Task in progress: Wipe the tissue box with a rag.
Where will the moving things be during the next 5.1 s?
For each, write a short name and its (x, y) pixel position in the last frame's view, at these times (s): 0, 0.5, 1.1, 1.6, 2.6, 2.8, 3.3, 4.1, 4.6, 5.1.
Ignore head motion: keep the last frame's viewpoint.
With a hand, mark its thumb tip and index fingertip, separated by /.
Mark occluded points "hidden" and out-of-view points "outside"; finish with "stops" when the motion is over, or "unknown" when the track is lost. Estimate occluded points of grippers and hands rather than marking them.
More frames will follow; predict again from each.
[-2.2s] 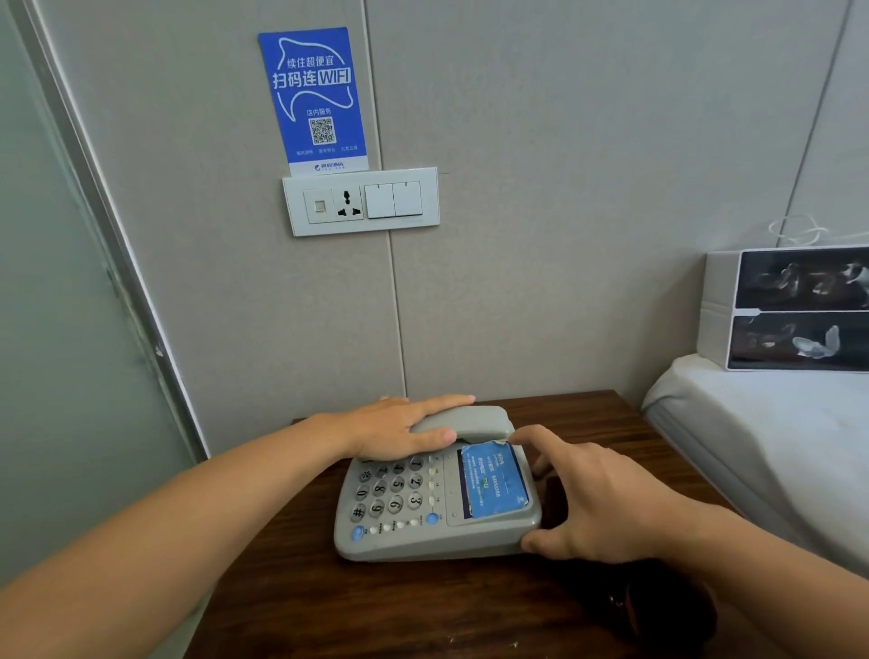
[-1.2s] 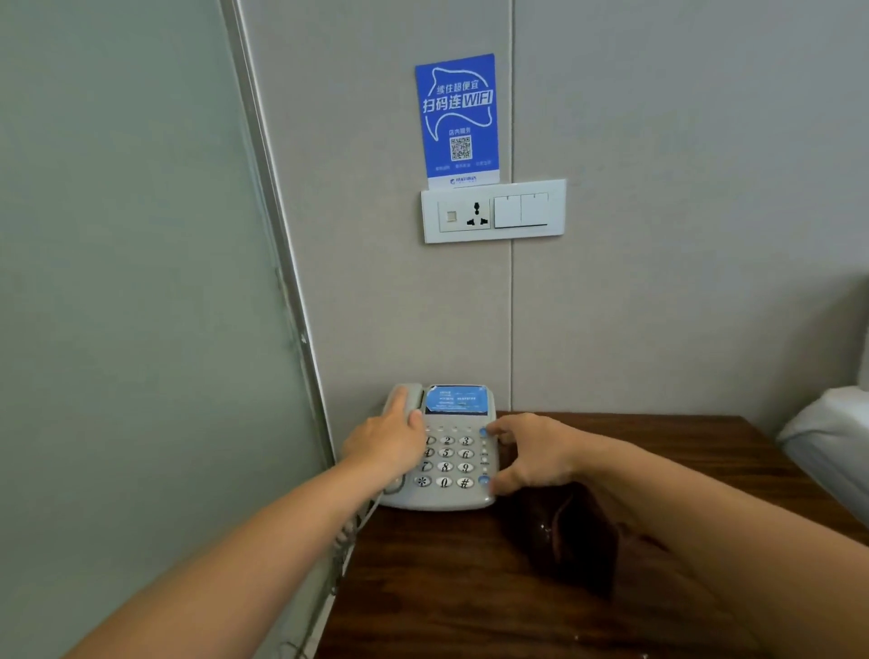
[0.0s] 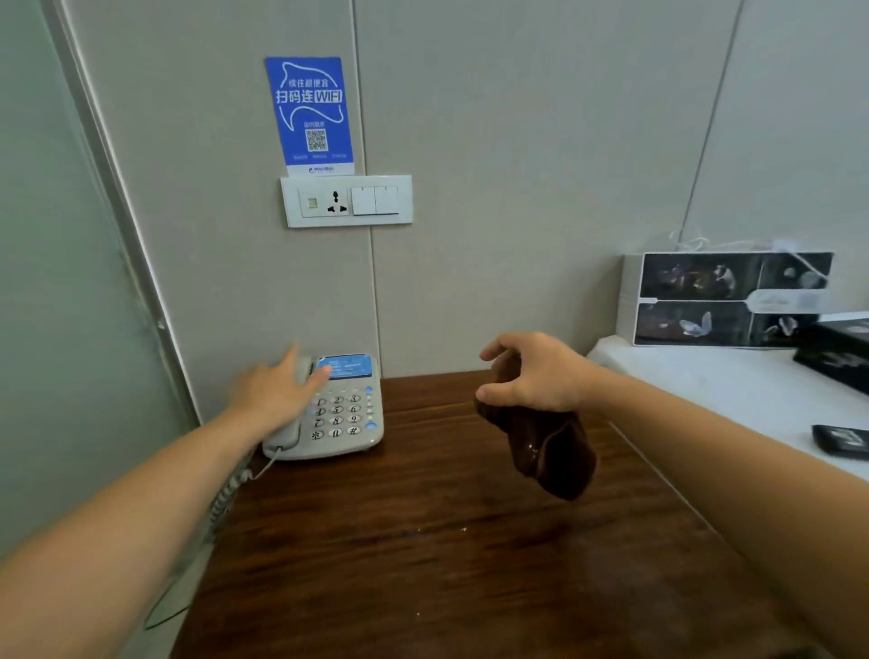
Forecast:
dark brown rag: (540, 432) (799, 442) outside outside outside outside (534, 566) (542, 536) (590, 568) (588, 570)
black tissue box: (839, 353) (839, 353) (839, 353) outside (703, 392) (540, 478) (398, 549) (406, 550) (412, 555) (413, 555)
left hand: (330, 364)/(295, 346) (627, 320)/(593, 293) (790, 330)/(761, 302) outside (739, 387)/(709, 368) (577, 493)/(553, 457) (464, 577)/(453, 517) (466, 563)/(466, 527) (465, 575)/(466, 543) (469, 578)/(467, 537)
right hand: (476, 393)/(483, 360) (694, 372)/(697, 349) outside outside outside (781, 366)/(780, 356) (478, 510)/(477, 480) (500, 497)/(478, 474) (504, 513)/(488, 502) (510, 521)/(496, 507)

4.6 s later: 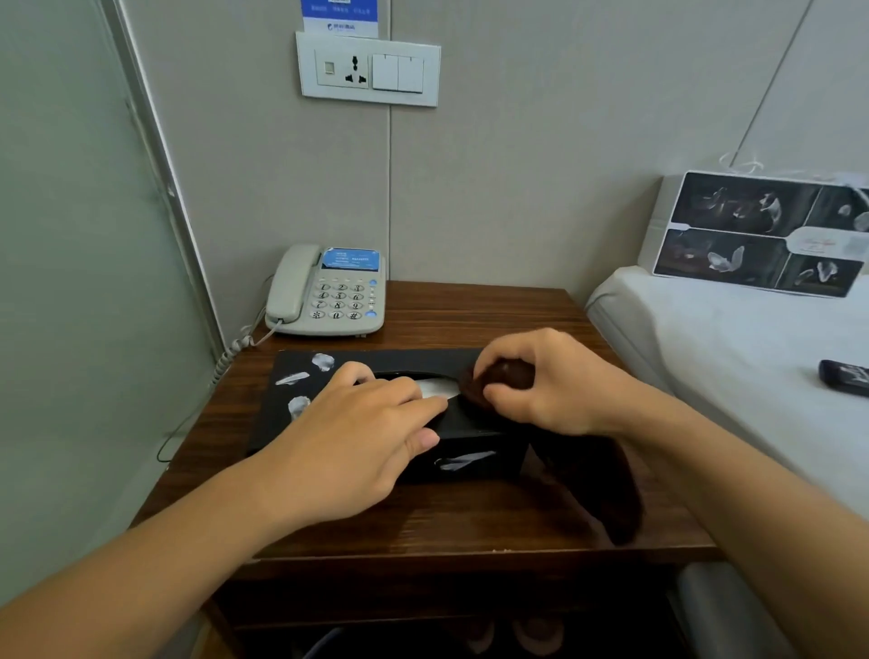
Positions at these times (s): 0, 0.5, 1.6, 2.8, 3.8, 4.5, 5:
dark brown rag: (559, 446) (557, 447) (589, 447) (538, 437) (607, 448) (534, 375) (519, 371)
black tissue box: (391, 412) (394, 413) (443, 400) (461, 414) (467, 417) (459, 413) (459, 414)
left hand: (437, 427)/(444, 411) (440, 427)/(447, 406) (314, 321)/(438, 349) (423, 462)/(461, 406) (441, 474)/(470, 405) (450, 477)/(470, 399) (445, 474)/(468, 396)
right hand: (485, 390)/(472, 379) (489, 397)/(478, 385) (532, 388)/(529, 355) (505, 440)/(498, 412) (547, 398)/(541, 388) (524, 385)/(513, 354) (508, 389)/(500, 356)

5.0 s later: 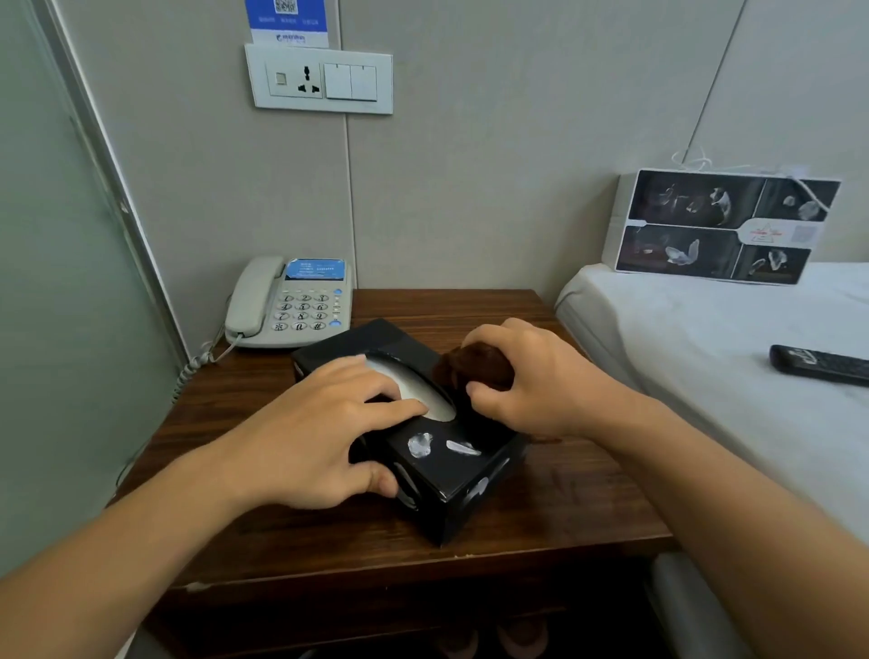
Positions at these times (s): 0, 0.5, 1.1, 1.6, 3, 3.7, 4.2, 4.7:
dark brown rag: (475, 372) (483, 402) (490, 387) (485, 391) (464, 404) (526, 369) (381, 331) (375, 336)
black tissue box: (407, 419) (396, 420) (398, 421) (391, 410) (389, 410) (394, 407) stops
left hand: (402, 481)/(427, 401) (413, 470)/(421, 416) (414, 468)/(422, 414) (446, 446)/(433, 400) (451, 444)/(452, 392) (452, 443)/(445, 388) (451, 440)/(445, 379) (451, 437)/(443, 376)
right hand: (465, 391)/(457, 359) (472, 428)/(460, 397) (469, 414)/(478, 388) (470, 413)/(471, 392) (453, 439)/(447, 419) (508, 379)/(508, 369) (368, 350)/(372, 336) (366, 353)/(358, 339)

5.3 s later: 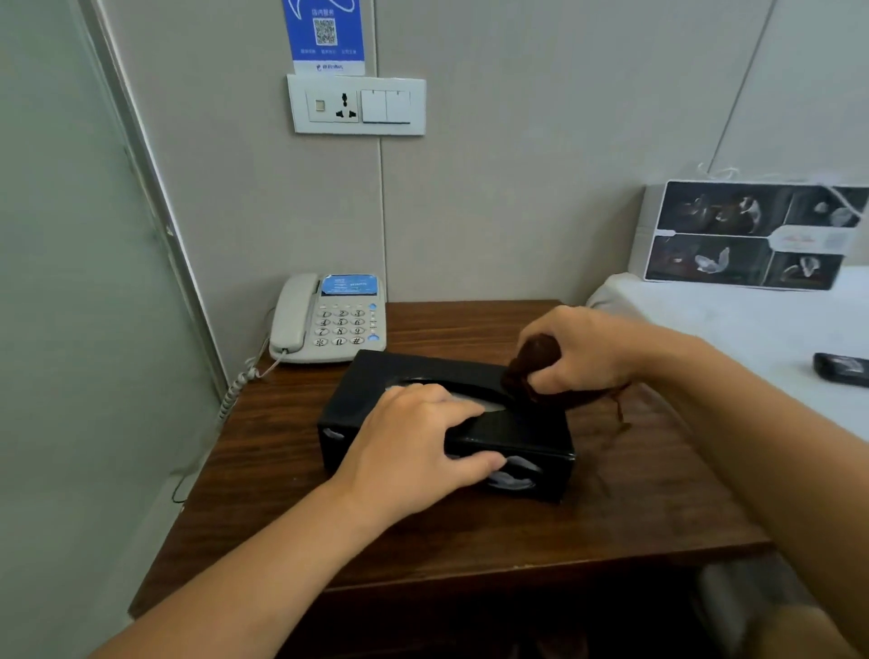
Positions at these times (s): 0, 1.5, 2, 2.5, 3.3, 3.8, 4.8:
dark brown rag: (540, 372) (582, 377) (598, 384) (532, 355) (546, 332) (557, 349) (517, 329)
black tissue box: (448, 421) (475, 370) (490, 434) (487, 444) (497, 430) (496, 441) (480, 439)
left hand: (507, 453)/(488, 401) (448, 348)/(472, 335) (491, 389)/(475, 347) (505, 500)/(493, 377) (520, 505)/(491, 378) (527, 503)/(496, 383) (507, 492)/(473, 376)
right hand: (532, 385)/(524, 370) (560, 391)/(551, 338) (560, 383)/(572, 333) (522, 348)/(496, 326) (520, 331)/(514, 311) (521, 343)/(529, 327) (483, 329)/(495, 320)

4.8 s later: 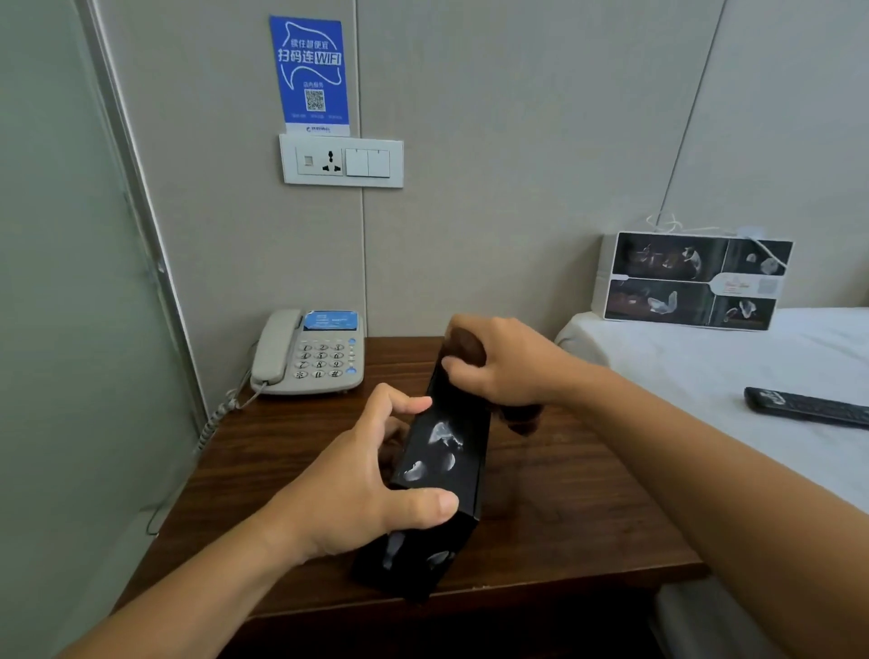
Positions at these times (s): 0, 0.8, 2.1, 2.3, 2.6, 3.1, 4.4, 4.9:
dark brown rag: (475, 364) (470, 376) (484, 376) (473, 385) (476, 433) (466, 430) (501, 477) (485, 486)
left hand: (455, 509)/(432, 406) (465, 510)/(442, 404) (469, 511)/(440, 402) (468, 513)/(439, 402) (474, 514)/(445, 409) (469, 522)/(443, 419) (476, 534)/(454, 413) (474, 538)/(452, 414)
right hand: (445, 364)/(457, 356) (446, 389)/(450, 378) (468, 401)/(460, 357) (464, 398)/(450, 364) (458, 456)/(451, 415) (446, 460)/(436, 394) (479, 500)/(456, 482) (464, 518)/(444, 498)

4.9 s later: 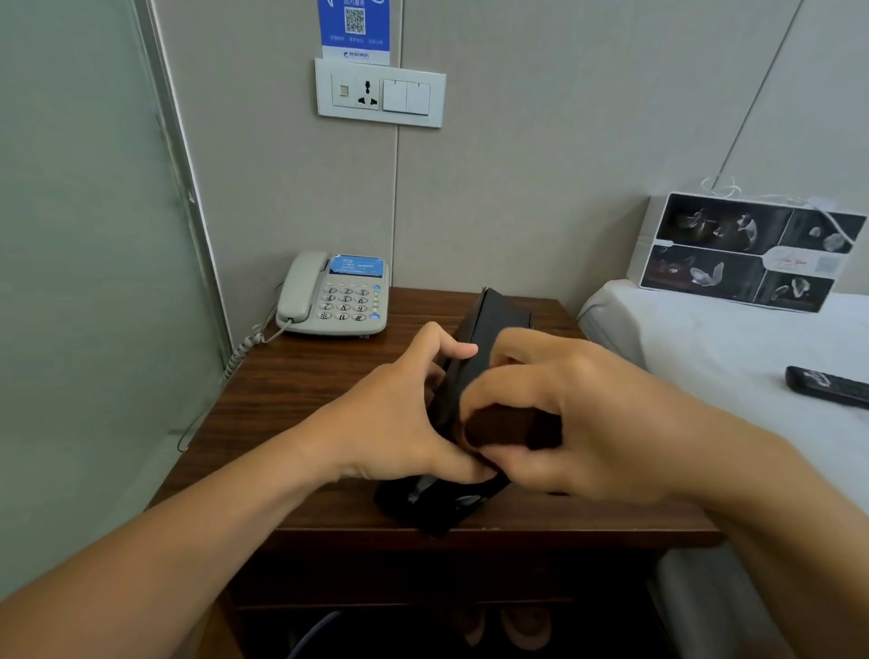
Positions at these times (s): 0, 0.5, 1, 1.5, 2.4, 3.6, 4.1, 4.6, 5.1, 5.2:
dark brown rag: (511, 427) (505, 410) (544, 432) (576, 432) (652, 238) (507, 349) (513, 331) (511, 244) (534, 252) (525, 223)
black tissue box: (459, 405) (461, 410) (465, 402) (471, 412) (510, 343) (473, 289) (463, 288) (461, 283) (441, 291) (435, 310)
left hand: (493, 477)/(479, 357) (501, 478)/(482, 377) (500, 476)/(481, 355) (382, 506)/(461, 384) (520, 448)/(512, 275) (492, 384)/(456, 239) (484, 394)/(448, 239) (486, 358)/(436, 222) (481, 327)/(418, 204) (474, 335)/(410, 204)
right hand: (487, 455)/(467, 434) (483, 439)/(464, 419) (518, 462)/(502, 447) (535, 447)/(522, 428) (620, 222)/(627, 168) (478, 362)/(481, 334) (484, 335)/(483, 307) (478, 255)/(474, 230) (504, 235)/(500, 214) (494, 202)/(490, 185)

